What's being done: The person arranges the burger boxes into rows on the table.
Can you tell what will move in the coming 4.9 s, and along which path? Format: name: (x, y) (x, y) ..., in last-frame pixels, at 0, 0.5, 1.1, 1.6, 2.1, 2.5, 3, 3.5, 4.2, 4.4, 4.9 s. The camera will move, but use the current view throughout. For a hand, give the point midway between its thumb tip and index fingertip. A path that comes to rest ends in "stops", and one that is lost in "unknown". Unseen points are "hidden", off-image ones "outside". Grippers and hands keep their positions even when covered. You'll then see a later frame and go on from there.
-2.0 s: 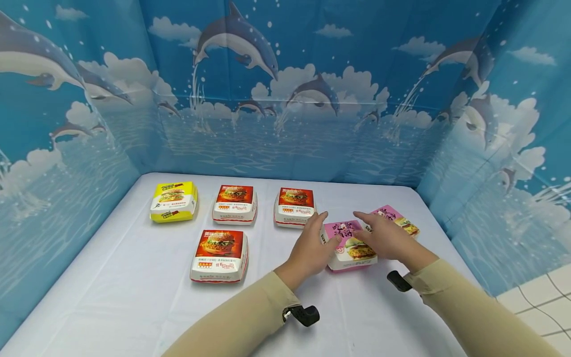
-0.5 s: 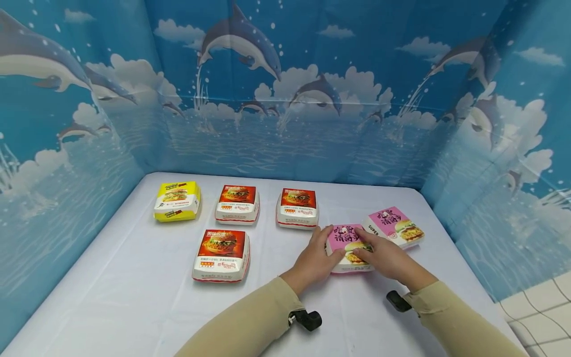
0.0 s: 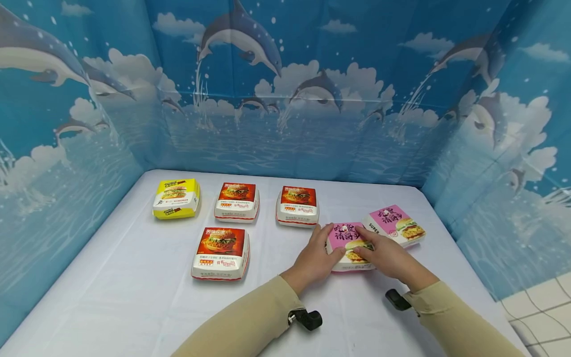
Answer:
pink burger box: (348, 246) (349, 245) (343, 247) (331, 248) (319, 248) (312, 248) (305, 248) (302, 249) (301, 252) stops
left hand: (348, 235) (349, 234) (342, 236) (330, 236) (319, 236) (311, 236) unknown
right hand: (363, 238) (363, 238) (357, 241) (346, 241) (336, 242) (330, 242) (324, 241) (320, 244) (318, 246) stops

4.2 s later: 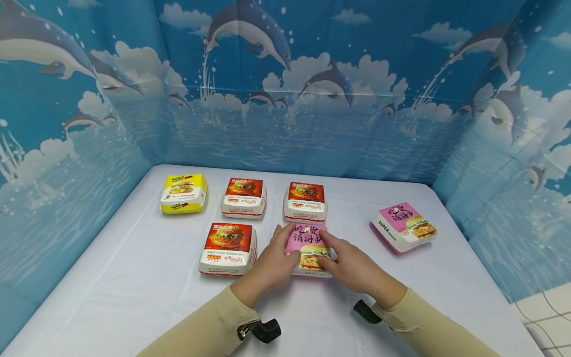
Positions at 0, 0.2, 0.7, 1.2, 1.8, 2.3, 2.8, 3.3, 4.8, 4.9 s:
right hand: (326, 244) (326, 245) (326, 248) (325, 249) (324, 250) (325, 249) (326, 248) (333, 244) (403, 227) (407, 226)

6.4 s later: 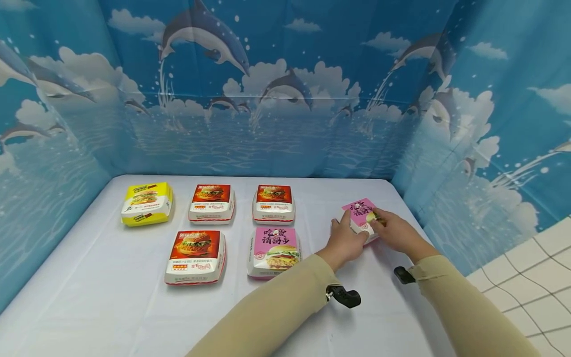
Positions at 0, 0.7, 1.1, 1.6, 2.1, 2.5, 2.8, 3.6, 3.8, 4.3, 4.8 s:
pink burger box: (364, 220) (362, 221) (362, 222) (361, 221) (360, 221) (360, 222) (360, 222) (356, 211) (355, 207) (348, 198) (338, 193)
right hand: (380, 216) (379, 218) (378, 219) (378, 219) (378, 219) (380, 218) (382, 218) (380, 208) (380, 204) (372, 196) (364, 192)

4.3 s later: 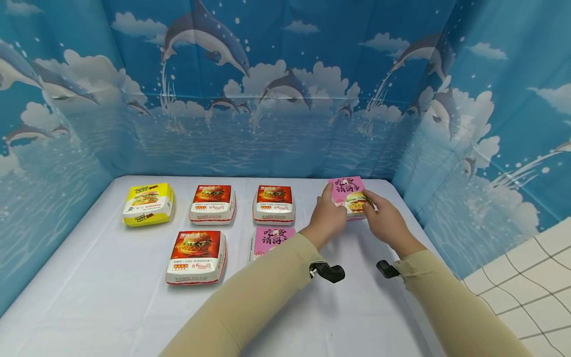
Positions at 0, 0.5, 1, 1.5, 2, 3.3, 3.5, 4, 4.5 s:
pink burger box: (348, 197) (338, 193) (332, 194) (329, 198) (327, 202) (324, 207) stops
left hand: (345, 194) (336, 188) (331, 188) (328, 192) (326, 196) (324, 203) stops
right hand: (372, 196) (364, 192) (357, 192) (352, 196) (348, 201) unknown

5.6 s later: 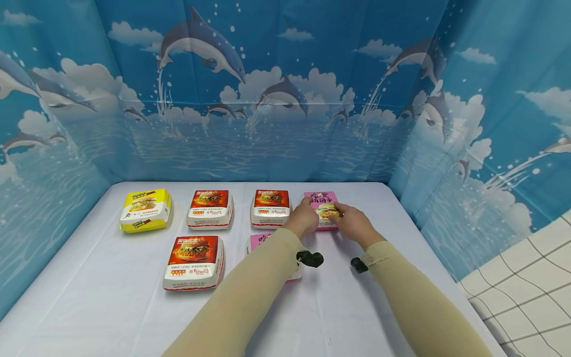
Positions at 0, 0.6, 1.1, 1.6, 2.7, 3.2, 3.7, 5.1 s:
left hand: (320, 207) (320, 207) (320, 207) (320, 207) (322, 205) (314, 182) (239, 172) (135, 201)
right hand: (341, 210) (341, 210) (341, 210) (342, 209) (345, 206) (333, 195) (283, 184) (165, 196)

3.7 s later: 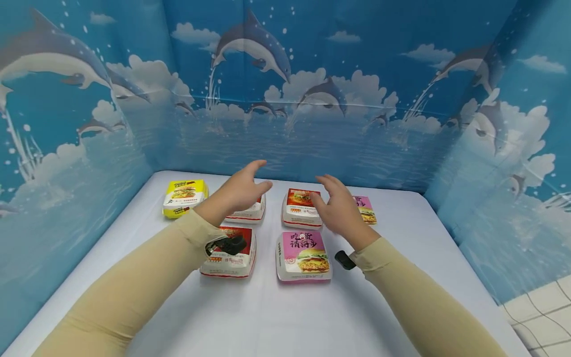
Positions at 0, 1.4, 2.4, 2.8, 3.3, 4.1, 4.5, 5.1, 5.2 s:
yellow burger box: (186, 198) (186, 198) (186, 198) (184, 194) (190, 181) (221, 165) (250, 164) (295, 169) (303, 169)
left hand: (279, 170) (177, 190) (180, 192) (178, 188) (182, 175) (214, 160) (243, 158) (288, 164) (295, 165)
right hand: (321, 185) (206, 188) (202, 197) (201, 193) (210, 181) (244, 167) (273, 166) (319, 174) (327, 176)

